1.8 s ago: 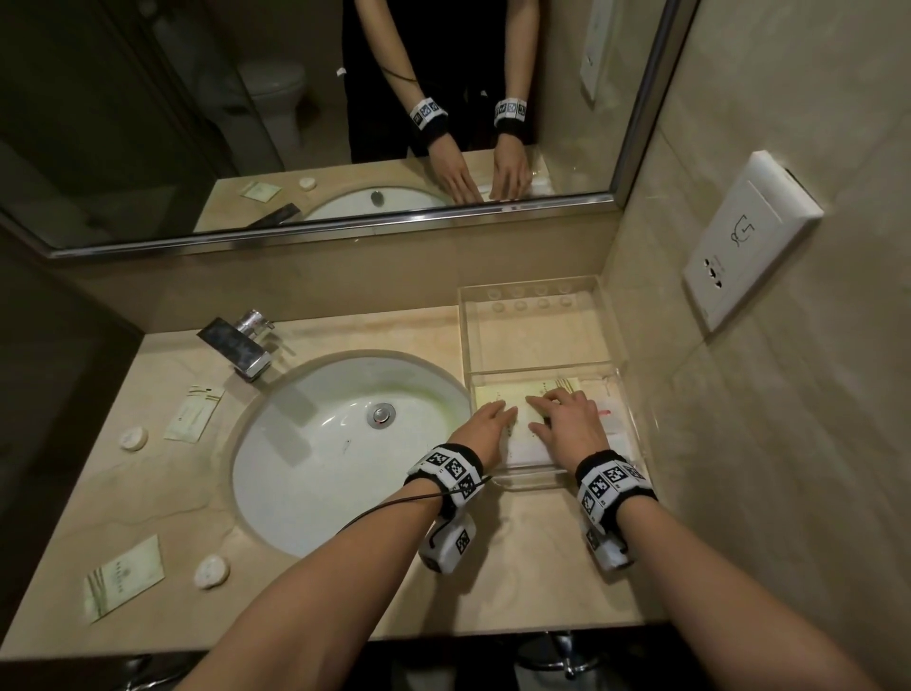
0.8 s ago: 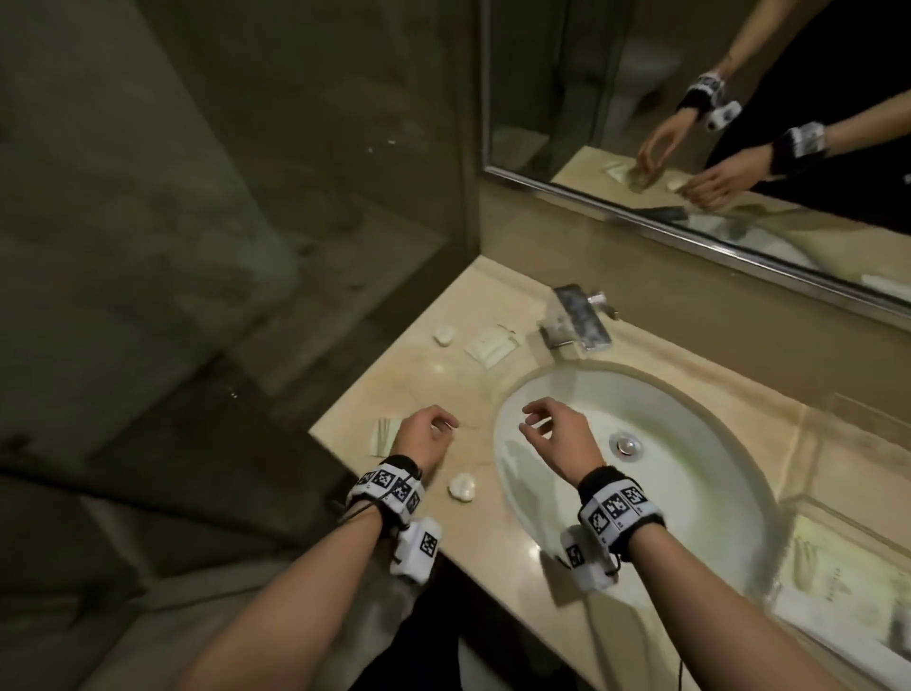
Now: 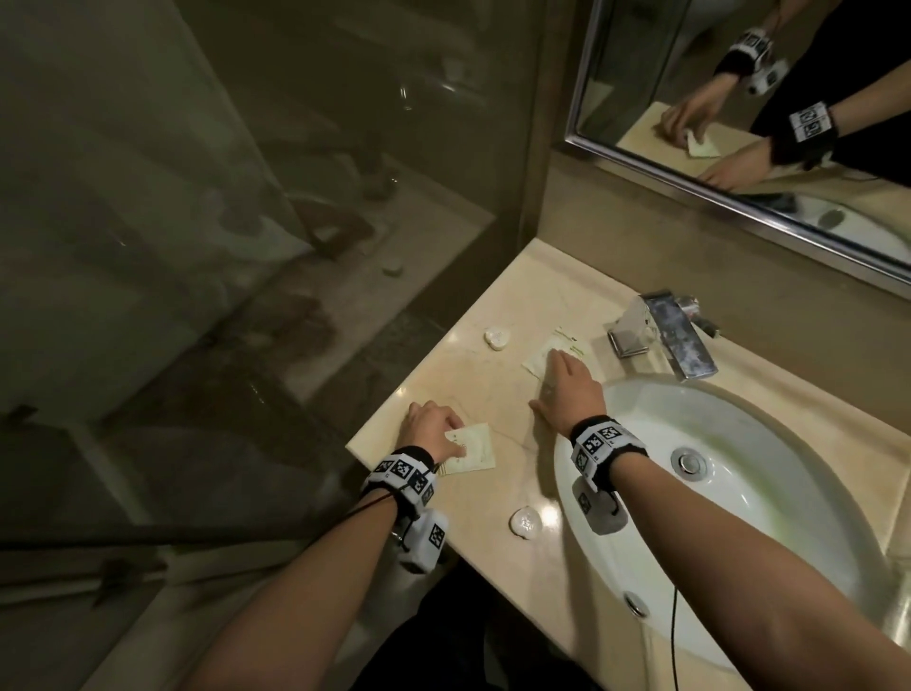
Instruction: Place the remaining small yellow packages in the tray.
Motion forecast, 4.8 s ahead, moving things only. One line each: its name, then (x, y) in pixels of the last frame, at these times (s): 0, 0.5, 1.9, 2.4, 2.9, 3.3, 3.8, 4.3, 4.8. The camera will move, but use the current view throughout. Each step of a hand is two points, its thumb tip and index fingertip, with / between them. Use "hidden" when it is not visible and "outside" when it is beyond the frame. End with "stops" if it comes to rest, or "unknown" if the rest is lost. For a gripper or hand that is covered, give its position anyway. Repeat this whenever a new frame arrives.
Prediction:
small yellow striped packet: (465, 447) (479, 424) (819, 548) (813, 538) outside outside outside outside outside
small yellow striped packet: (554, 356) (547, 406) outside outside outside hidden hidden hidden hidden
left hand: (465, 452)/(460, 430) (489, 420)/(474, 412) (877, 578)/(854, 549) (863, 565)/(857, 541) outside outside outside outside (770, 509)/(771, 510)
right hand: (531, 401)/(554, 356) (560, 419)/(556, 407) outside outside outside outside outside outside (891, 543)/(884, 535)

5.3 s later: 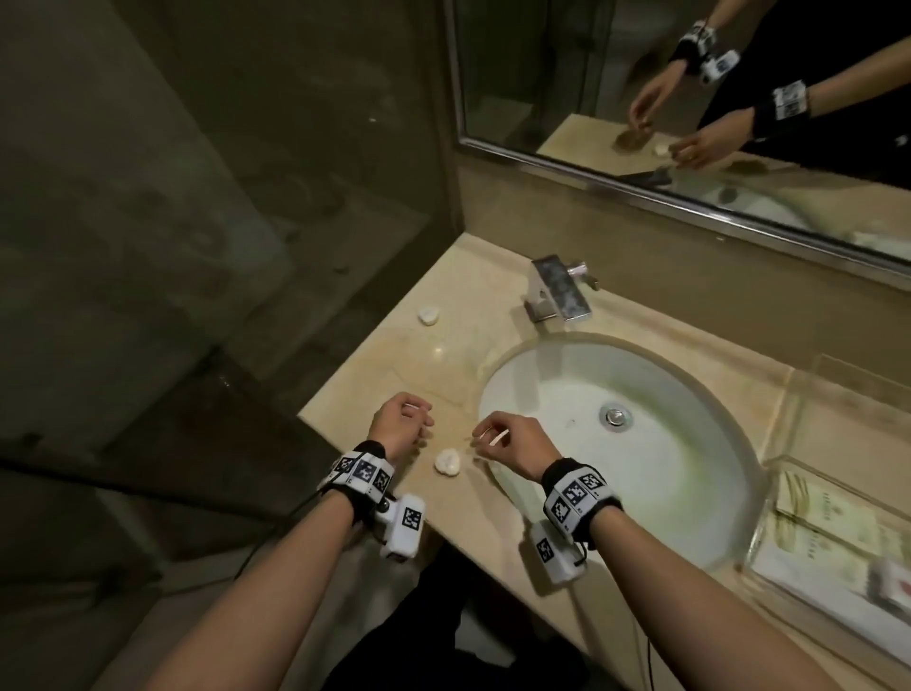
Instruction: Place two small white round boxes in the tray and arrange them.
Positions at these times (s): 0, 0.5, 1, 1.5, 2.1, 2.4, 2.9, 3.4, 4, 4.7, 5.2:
small white round box: (448, 462) (449, 413) (485, 348) (572, 355) (897, 500) outside outside outside outside hidden hidden
small white round box: (428, 315) (428, 315) (434, 318) (519, 345) (781, 455) (866, 513) (883, 542) (862, 527) (879, 523) outside outside
left hand: (421, 411)/(427, 410) (397, 367)/(400, 361) (432, 328)/(438, 308) (530, 358)/(531, 340) (811, 496)/(805, 457) (900, 557)/(887, 513) outside/(910, 547) (891, 569)/(889, 532) (893, 556)/(898, 517) outside outside
right hand: (479, 451)/(478, 441) (440, 431)/(442, 408) (472, 360)/(481, 341) (556, 366)/(566, 348) (867, 508)/(907, 483) outside outside outside outside outside outside

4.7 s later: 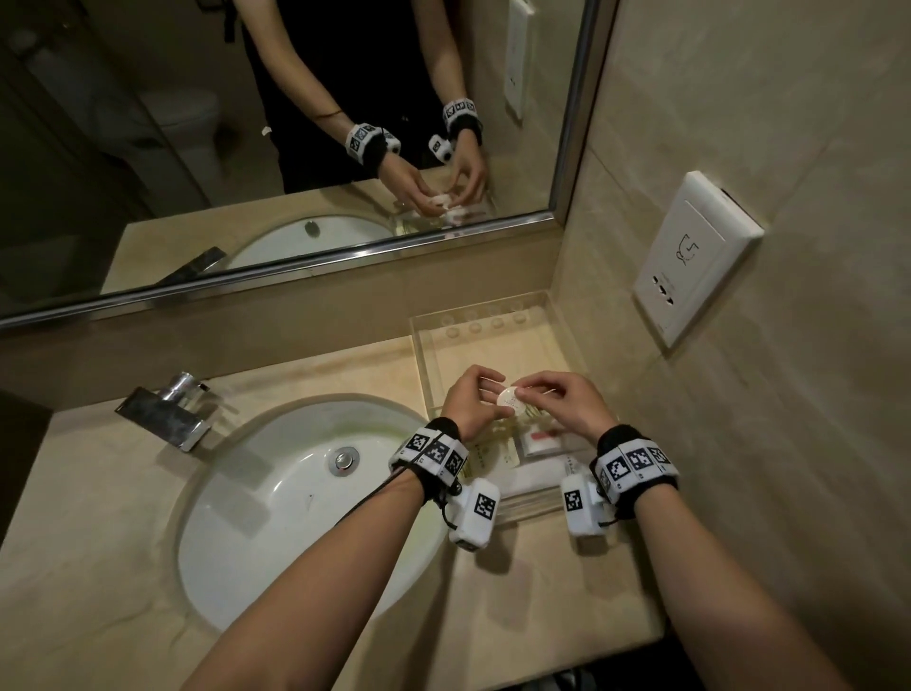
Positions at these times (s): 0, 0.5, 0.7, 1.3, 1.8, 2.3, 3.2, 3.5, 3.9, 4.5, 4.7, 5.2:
small white round box: (511, 399) (539, 406) stops
left hand: (515, 419)/(503, 383) (515, 415)/(526, 407) (526, 419)/(541, 406) (533, 443)/(547, 400) (525, 435)/(541, 400) (531, 433)/(550, 397) (480, 442)/(492, 418) (477, 442)/(490, 419) (471, 446)/(488, 419) (490, 457)/(496, 421) (489, 466)/(497, 426) (483, 465)/(493, 428)
right hand: (516, 393)/(515, 387) (541, 403)/(555, 402) (556, 408)/(566, 403) (569, 409)/(571, 395) (560, 414)/(569, 392) (560, 413)/(568, 392) (513, 442)/(520, 433) (503, 454)/(516, 440) (504, 441)/(514, 439) (537, 438)/(556, 421) (540, 452)/(554, 425) (526, 451)/(532, 426)

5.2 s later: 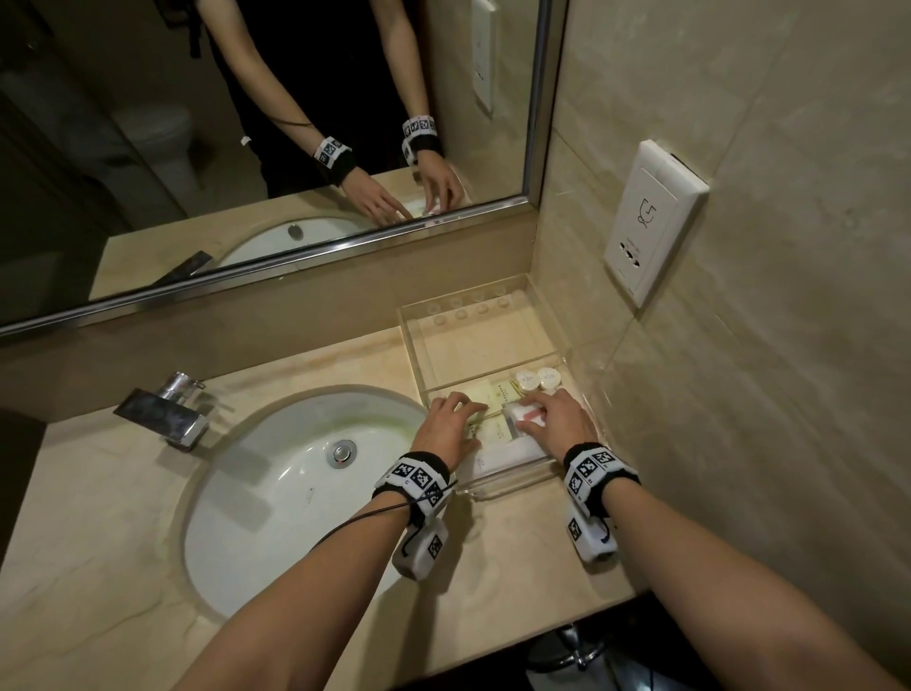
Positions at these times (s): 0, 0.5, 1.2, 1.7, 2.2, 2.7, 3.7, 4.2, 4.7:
left hand: (476, 440)/(484, 405) (476, 452)/(492, 431) (479, 431)/(492, 398) (456, 434)/(487, 399) (464, 421)/(487, 395) (466, 420)/(482, 394) (456, 479)/(445, 465) (454, 474)/(448, 454) (449, 461)/(446, 443)
right hand: (517, 424)/(521, 401) (517, 451)/(519, 436) (518, 405)/(521, 375) (515, 406)/(516, 392) (499, 416)/(506, 420) (520, 409)/(527, 411) (567, 455)/(572, 472) (564, 450)/(566, 454) (567, 434)/(571, 437)

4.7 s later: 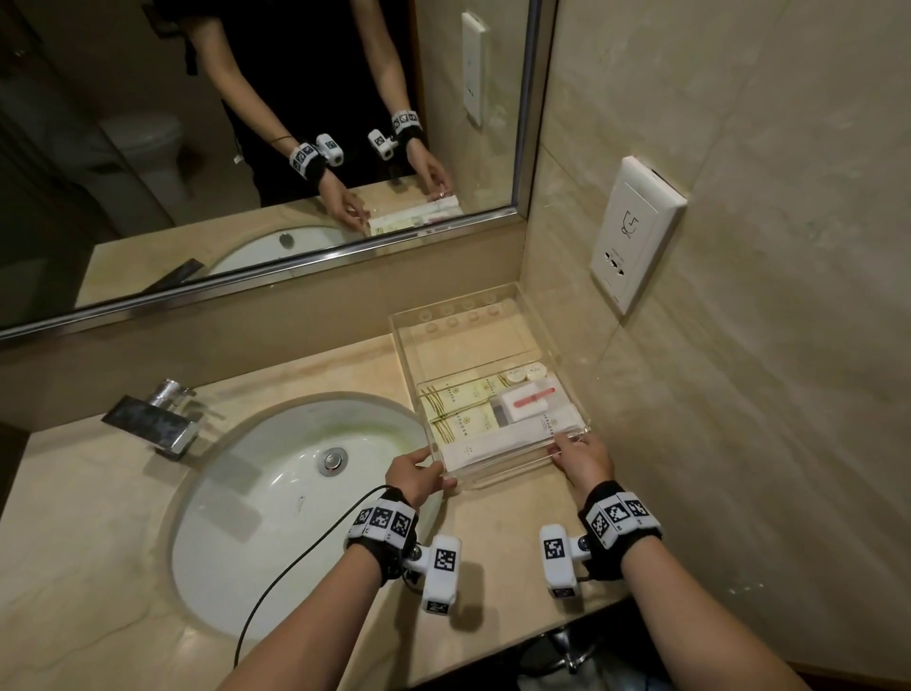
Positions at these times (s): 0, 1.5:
clear acrylic tray: (503, 419) (472, 347)
left hand: (440, 467)/(438, 448) (427, 408)/(443, 409)
right hand: (556, 438)/(560, 441) (519, 379)/(518, 380)

